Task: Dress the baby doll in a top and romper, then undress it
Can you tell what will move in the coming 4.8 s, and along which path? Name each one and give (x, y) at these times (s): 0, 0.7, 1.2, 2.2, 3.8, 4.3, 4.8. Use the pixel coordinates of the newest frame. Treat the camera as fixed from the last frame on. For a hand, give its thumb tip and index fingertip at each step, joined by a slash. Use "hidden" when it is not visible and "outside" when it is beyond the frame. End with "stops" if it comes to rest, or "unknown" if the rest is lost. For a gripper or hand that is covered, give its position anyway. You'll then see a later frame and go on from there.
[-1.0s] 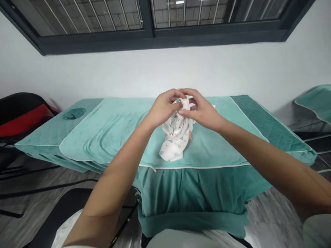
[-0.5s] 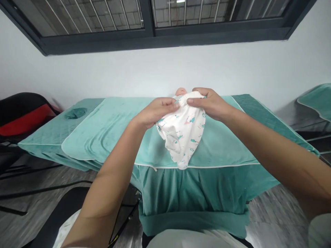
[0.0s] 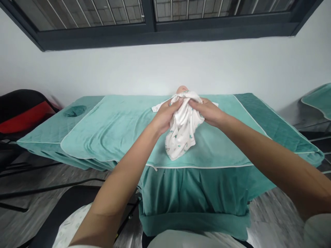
white printed baby romper pants: (183, 124) (185, 129) (188, 130) (185, 136) (187, 134) (185, 132) (184, 133)
left hand: (186, 100)/(185, 105) (192, 111)/(191, 107) (195, 123)/(193, 119) (191, 122)/(189, 120) (193, 122)/(192, 119) (189, 115)/(188, 113) (184, 116)/(182, 118)
right hand: (188, 103)/(185, 108) (191, 109)/(185, 112) (193, 101)/(189, 103) (193, 127)/(190, 125) (200, 124)/(195, 123) (199, 115)/(197, 117) (196, 117)/(195, 117)

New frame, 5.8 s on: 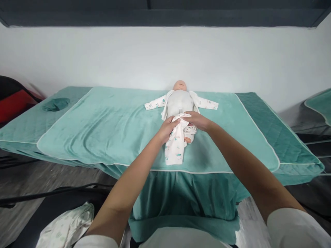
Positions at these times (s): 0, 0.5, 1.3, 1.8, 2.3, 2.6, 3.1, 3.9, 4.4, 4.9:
white printed baby romper pants: (178, 138) (179, 137) (181, 135) (180, 134) (181, 136) (183, 138) (183, 143) (179, 142) (179, 138) (177, 137)
left hand: (183, 120)/(181, 119) (182, 120)/(180, 121) (182, 124)/(182, 124) (178, 120)/(177, 120) (180, 129)/(179, 128) (180, 134)/(179, 133) (175, 145)/(174, 146) (172, 137)/(170, 138) (170, 130)/(169, 131) (168, 125)/(168, 126)
right hand: (181, 119)/(184, 121) (181, 121)/(182, 120) (180, 124)/(182, 122) (178, 123)/(180, 123) (179, 124)/(179, 124) (180, 127)/(179, 127) (181, 132)/(179, 132) (180, 134)/(178, 132) (179, 131)/(180, 130) (178, 134)/(177, 132)

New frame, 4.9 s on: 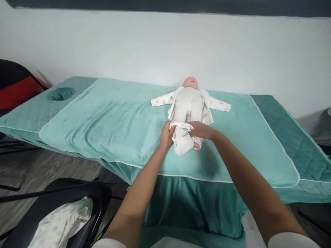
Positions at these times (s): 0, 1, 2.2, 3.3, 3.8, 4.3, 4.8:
left hand: (175, 125)/(174, 126) (173, 139)/(169, 135) (173, 136)/(169, 139) (175, 131)/(174, 136) (178, 141)/(178, 138) (171, 128)/(172, 129) (169, 132)/(168, 131)
right hand: (186, 136)/(185, 133) (185, 129)/(187, 130) (186, 137)/(186, 135) (187, 141)/(184, 135) (189, 143)/(185, 139) (188, 131)/(189, 129) (185, 139)/(186, 134)

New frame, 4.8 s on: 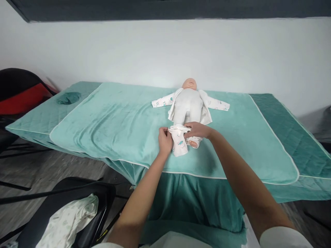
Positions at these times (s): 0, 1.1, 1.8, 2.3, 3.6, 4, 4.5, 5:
white printed baby romper pants: (182, 139) (184, 132) (185, 135) (186, 135) (186, 128) (186, 128) (185, 127) (186, 131)
left hand: (169, 131)/(168, 130) (172, 124)/(170, 125) (172, 125)/(175, 127) (172, 125)/(171, 132) (177, 112)/(174, 115) (179, 108)/(175, 112) (175, 105)/(173, 109) (170, 102)/(171, 102)
right hand: (184, 137)/(185, 133) (183, 124)/(185, 127) (189, 125)/(189, 127) (192, 129)/(194, 128) (196, 111)/(198, 112) (197, 108)/(200, 110) (200, 106)/(201, 109) (211, 107)/(213, 106)

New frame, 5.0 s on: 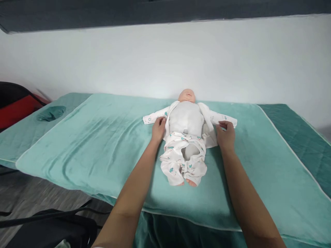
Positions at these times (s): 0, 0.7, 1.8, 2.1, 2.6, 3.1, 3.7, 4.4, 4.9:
white printed baby romper pants: (184, 158) (184, 158) (184, 158) (184, 158) (184, 158) (183, 159) (183, 158) (186, 148) (185, 149)
white long-sleeved baby top: (168, 116) (168, 116) (163, 122) (164, 122) (161, 117) stops
left hand: (164, 119)/(166, 118) (170, 119)/(170, 116) (150, 120)/(151, 120) (150, 125)/(150, 125) (166, 129)/(167, 129) (173, 141)/(169, 141) (169, 136)/(166, 138) (172, 119)/(169, 122) (174, 128)/(172, 127)
right hand: (216, 125)/(218, 124) (203, 126)/(206, 124) (219, 124)/(225, 123) (226, 133)/(230, 130) (198, 140)/(200, 143) (197, 152)/(201, 148) (198, 147)/(203, 148) (199, 118)/(203, 124) (200, 133)/(203, 130)

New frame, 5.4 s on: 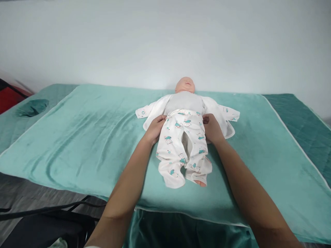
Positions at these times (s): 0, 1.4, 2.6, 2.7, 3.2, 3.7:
white printed baby romper pants: (184, 145) (184, 144) (187, 143) (187, 142) (186, 143) (188, 136)
left hand: (170, 120)/(167, 122) (170, 114)/(171, 116) (173, 104)/(171, 107) (172, 101)/(171, 106) (174, 104)/(171, 107) (173, 95)/(171, 98)
right hand: (196, 123)/(202, 118) (199, 118)/(204, 114) (195, 110)/(200, 112) (195, 105)/(200, 107) (192, 106)/(197, 108) (191, 95)/(197, 99)

